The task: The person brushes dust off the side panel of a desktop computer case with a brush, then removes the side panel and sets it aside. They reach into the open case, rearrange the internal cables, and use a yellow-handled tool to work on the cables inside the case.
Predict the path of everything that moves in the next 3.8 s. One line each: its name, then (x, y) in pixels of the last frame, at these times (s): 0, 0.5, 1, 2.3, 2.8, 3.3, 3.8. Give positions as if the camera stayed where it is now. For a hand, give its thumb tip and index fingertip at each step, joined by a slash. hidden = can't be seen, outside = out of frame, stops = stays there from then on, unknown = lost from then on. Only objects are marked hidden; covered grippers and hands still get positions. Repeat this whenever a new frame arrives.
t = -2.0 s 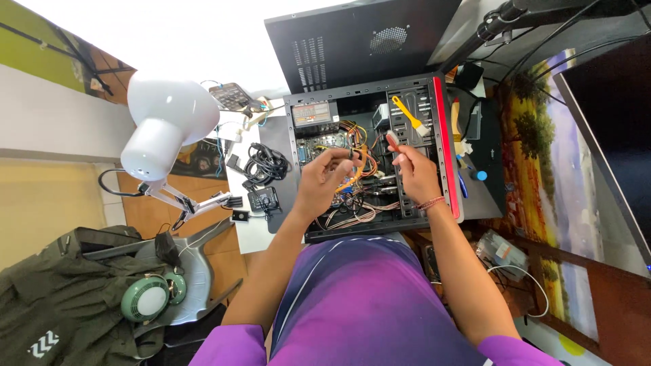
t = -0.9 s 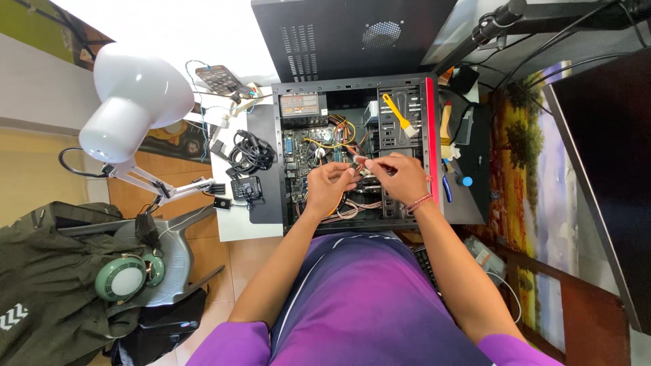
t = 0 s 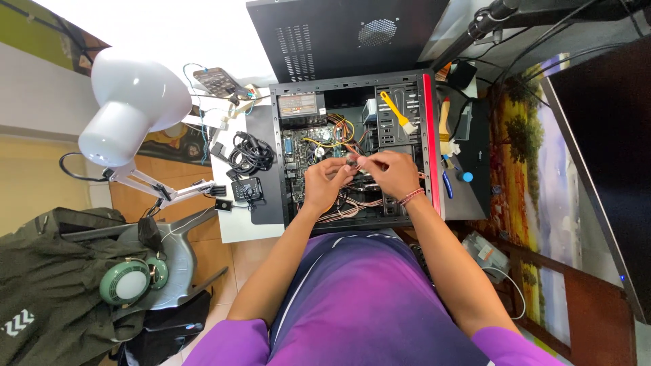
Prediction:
power cable with black connector: (348, 169) (352, 160) (352, 157) (351, 162) (352, 158) (354, 159) (357, 152)
left hand: (348, 167)/(350, 162) (348, 158)/(352, 150) (354, 156)/(358, 147) (355, 159)/(359, 149) (356, 157)/(358, 146) (356, 157)/(360, 147) (356, 158)/(362, 141)
right hand: (358, 165)/(364, 165) (364, 156)/(368, 156) (367, 154)/(373, 151) (366, 160)/(372, 156) stops

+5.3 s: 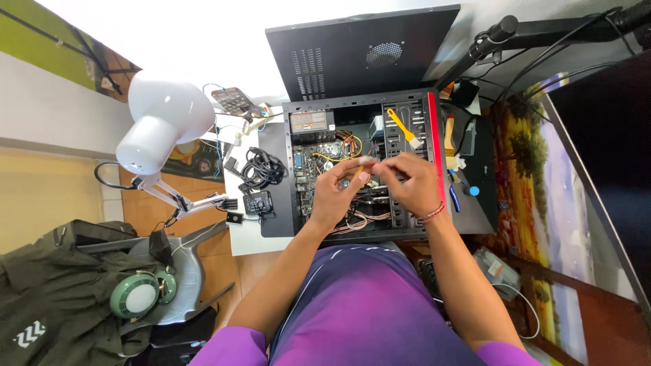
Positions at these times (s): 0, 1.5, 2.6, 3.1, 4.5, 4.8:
left hand: (362, 174)/(365, 161) (359, 164)/(365, 157) (355, 157)/(362, 155) stops
right hand: (376, 168)/(380, 165) (375, 163)/(383, 160) (369, 155)/(375, 154) (372, 157)/(377, 157) (372, 155)/(374, 157) (377, 154)/(374, 163)

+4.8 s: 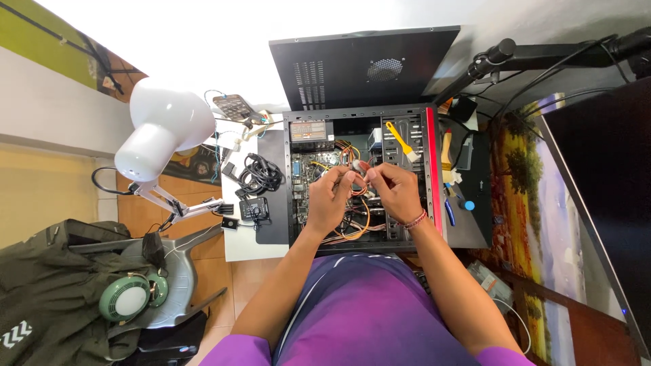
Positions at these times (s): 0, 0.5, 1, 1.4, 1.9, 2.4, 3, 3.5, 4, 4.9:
red toothbrush: (370, 173) (368, 177) (369, 176) (374, 168) (382, 163) (380, 171) (380, 174) (386, 167) (380, 174) (376, 175)
left hand: (352, 173)/(357, 175) (360, 177)/(354, 179) (358, 176)/(352, 179) (358, 177)/(353, 179) (359, 177)/(353, 176) (359, 175)/(359, 171) (360, 176)/(359, 171) (366, 179)/(363, 169) (363, 180)/(359, 168) (359, 176)/(356, 165)
right hand: (371, 169)/(369, 178) (372, 171)/(370, 182) (372, 172)/(369, 182) (376, 166)/(371, 180) (385, 163)/(380, 170) (380, 174)/(378, 173) (380, 177)/(379, 173) (389, 171)/(385, 165) (381, 178)/(383, 172) (377, 174)/(380, 169)

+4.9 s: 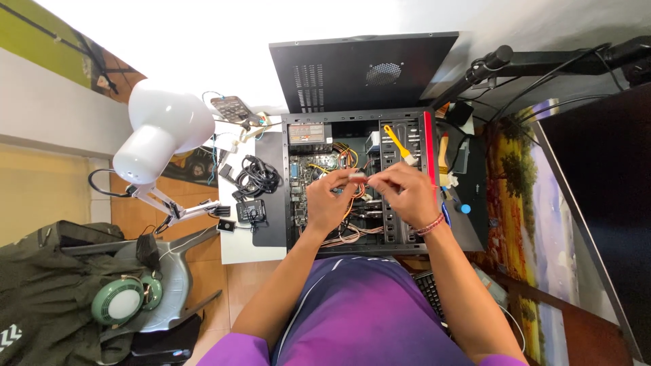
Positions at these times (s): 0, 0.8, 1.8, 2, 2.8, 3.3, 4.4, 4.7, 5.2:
red toothbrush: (372, 181) (372, 177) (372, 175) (372, 174) (373, 171) (373, 174) (433, 160) (408, 184) (393, 185)
power cable with black connector: (352, 185) (349, 181) (350, 180) (350, 180) (351, 177) (351, 179) (337, 169) (334, 162) (330, 164)
left hand: (355, 182)/(352, 171) (352, 181)/(350, 164) (352, 179)/(348, 167) (352, 181)/(349, 165) (351, 180)/(349, 164) (353, 181)/(351, 165) (340, 168)/(344, 157) (331, 162)/(336, 152) (329, 162)/(336, 156)
right hand: (374, 180)/(376, 176) (373, 179)/(375, 174) (372, 178)/(373, 173) (372, 178)/(374, 172) (372, 173)/(374, 170) (373, 176)/(375, 171) (427, 158)/(425, 152) (406, 188)/(405, 182) (393, 189)/(392, 185)

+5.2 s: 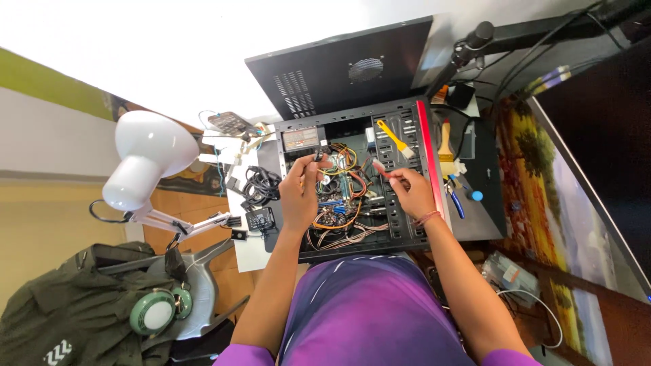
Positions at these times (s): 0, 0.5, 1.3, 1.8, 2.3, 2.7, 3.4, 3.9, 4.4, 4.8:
red toothbrush: (389, 177) (339, 174) (392, 183) (389, 204) stops
yellow-handled brush: (396, 139) (396, 139) (396, 139) (396, 139) (394, 145) (395, 147) (377, 170) (377, 172) (383, 173) (376, 176)
power cable with black connector: (316, 165) (320, 177) (327, 170) (332, 170) (338, 175) stops
left hand: (314, 162)/(322, 155) (320, 170)/(327, 164) (324, 168)/(329, 163) (329, 169)/(335, 163) (335, 175)/(341, 166) (342, 174)/(346, 165) stops
right hand: (391, 181)/(390, 177) (354, 166)/(347, 160) (396, 186)/(397, 185) (394, 166)/(397, 160) (397, 152)/(400, 147) (383, 154)/(385, 147) (364, 170)/(357, 160) (365, 173)/(357, 164) (371, 176)/(365, 163) (367, 178)/(364, 163)

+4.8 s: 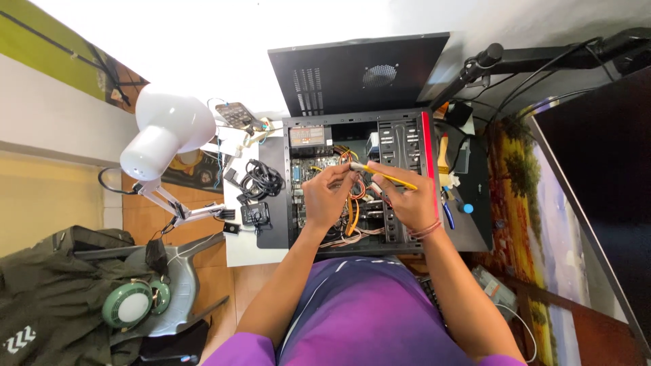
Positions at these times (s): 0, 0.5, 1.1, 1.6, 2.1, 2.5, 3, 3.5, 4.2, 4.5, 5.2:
yellow-handled brush: (386, 177) (388, 176) (392, 170) (396, 166) (396, 164) (398, 164) (396, 165) (391, 170) (384, 174) stops
right hand: (377, 178)/(375, 163) (379, 178)/(376, 163) (380, 171)/(376, 159) (394, 164)/(383, 157) (392, 163)/(379, 159) (389, 162)/(380, 156) (390, 167)/(381, 158) (384, 172)/(376, 162) (378, 175)/(369, 165) stops

